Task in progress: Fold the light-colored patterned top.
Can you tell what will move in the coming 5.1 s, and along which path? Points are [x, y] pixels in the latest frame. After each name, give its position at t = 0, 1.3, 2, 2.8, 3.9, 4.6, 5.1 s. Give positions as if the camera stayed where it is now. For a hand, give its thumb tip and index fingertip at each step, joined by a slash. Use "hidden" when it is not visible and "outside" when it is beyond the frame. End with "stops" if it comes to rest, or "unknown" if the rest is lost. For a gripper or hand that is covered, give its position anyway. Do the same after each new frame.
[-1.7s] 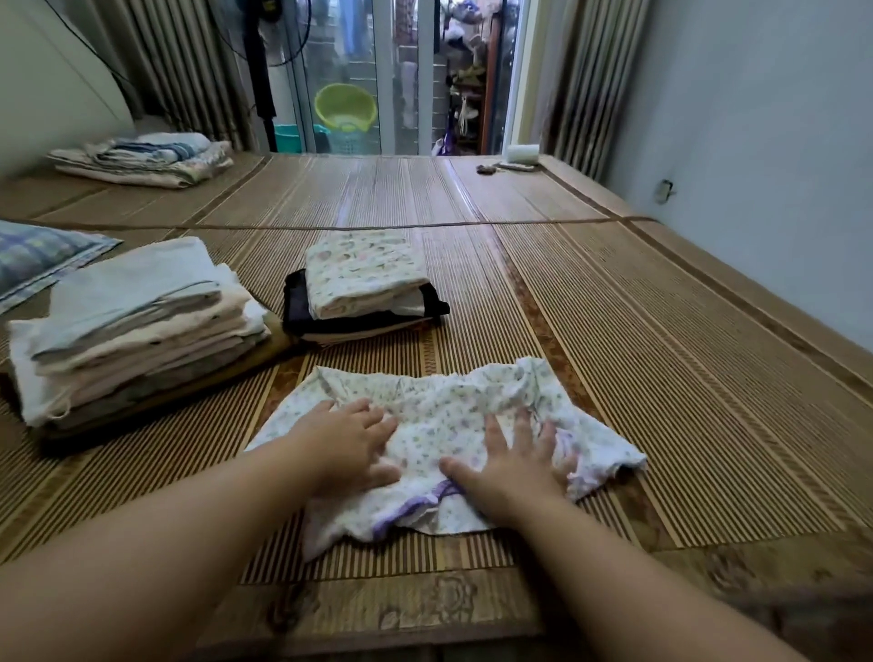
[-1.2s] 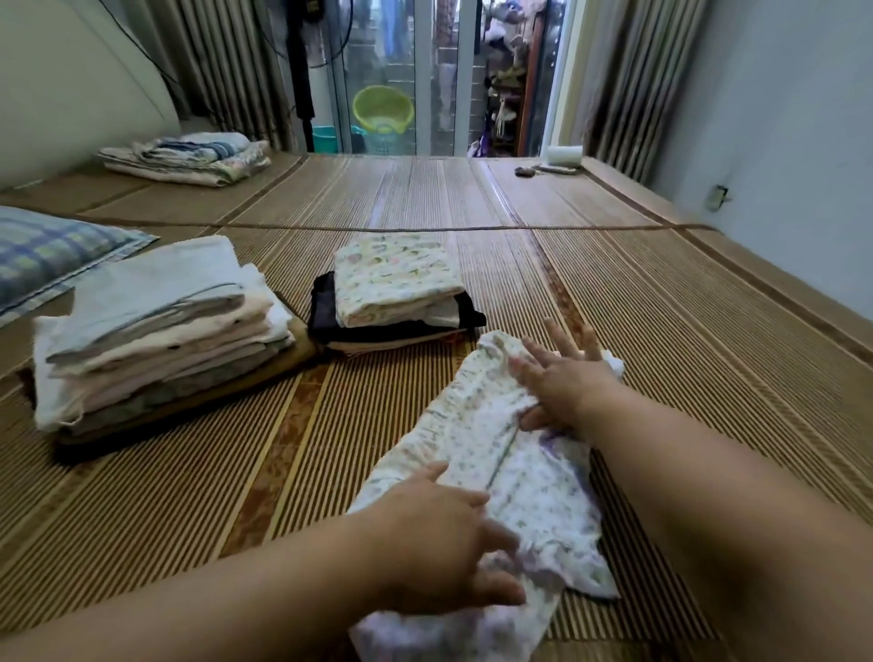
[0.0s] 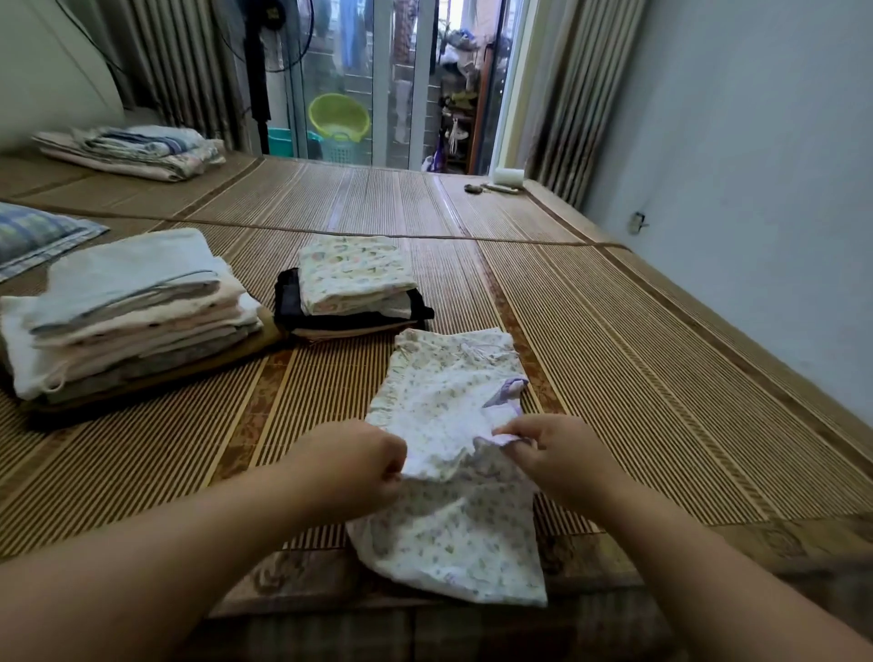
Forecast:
white floral garment with purple trim: [453, 457] [458, 423] [453, 454] [456, 445] [442, 455] [390, 330] [353, 246]
left hand: [406, 467]/[394, 477] [420, 446]/[415, 471] [406, 400]/[388, 363] [387, 466]/[387, 493] [388, 430]/[366, 410] [353, 342]/[335, 270] [304, 251]/[304, 210]
right hand: [497, 431]/[487, 429] [519, 497]/[506, 512] [518, 414]/[509, 378] [536, 469]/[516, 466] [463, 415]/[488, 387] [439, 322]/[440, 269] [391, 240]/[389, 195]

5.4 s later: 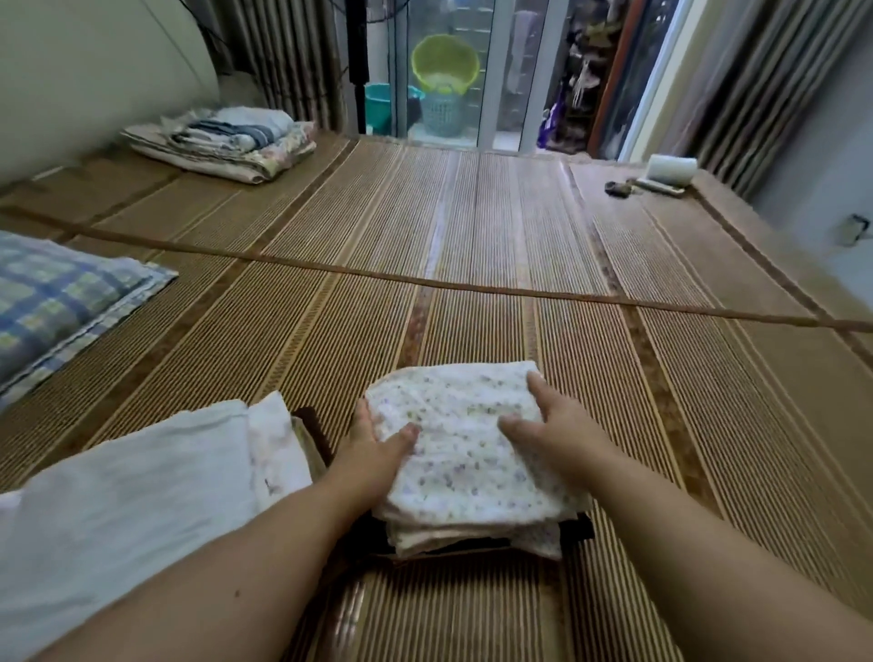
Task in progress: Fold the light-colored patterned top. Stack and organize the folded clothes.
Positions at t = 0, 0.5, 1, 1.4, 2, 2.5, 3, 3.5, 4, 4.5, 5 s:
white floral garment with purple trim: [464, 441] [465, 449] [547, 486] outside outside outside outside stops
small stack of black and patterned folded clothes: [471, 539] [471, 532] [549, 608] hidden hidden outside outside stops
large stack of white, cream and brown folded clothes: [143, 519] [143, 519] [143, 519] [143, 519] [143, 519] [143, 519] [143, 519] [143, 519] [143, 519] [158, 548] [153, 554]
left hand: [425, 418]/[366, 392] [421, 413]/[400, 452] [491, 431]/[470, 442] outside outside outside outside unknown
right hand: [495, 418]/[520, 368] [504, 421]/[501, 441] [610, 450]/[583, 453] unknown

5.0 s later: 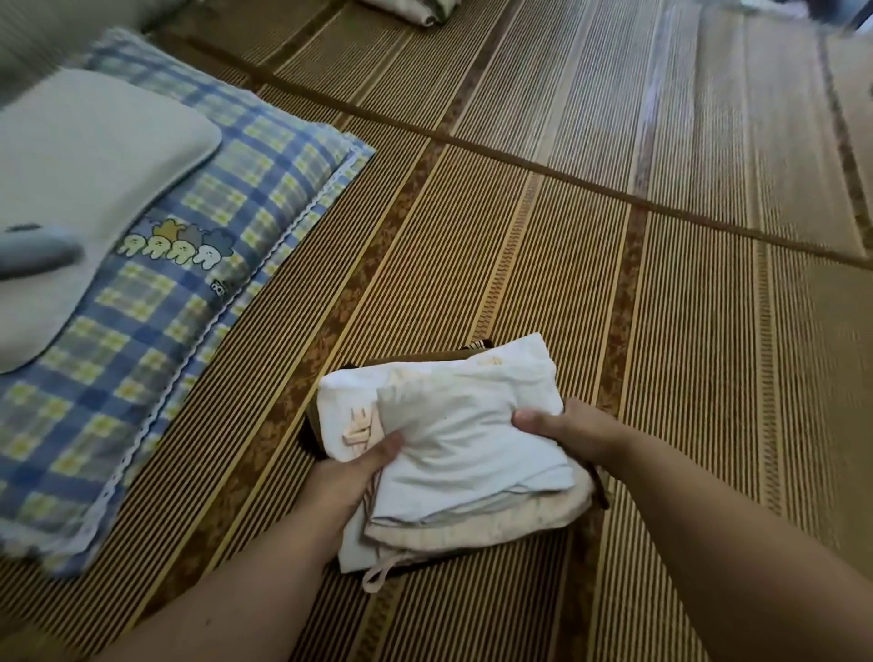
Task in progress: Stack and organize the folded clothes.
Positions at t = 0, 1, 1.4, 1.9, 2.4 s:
large stack of white, cream and brown folded clothes: [453, 453] outside outside outside outside
left hand: [410, 440]/[393, 451] outside outside outside outside
right hand: [511, 422]/[514, 421] outside unknown

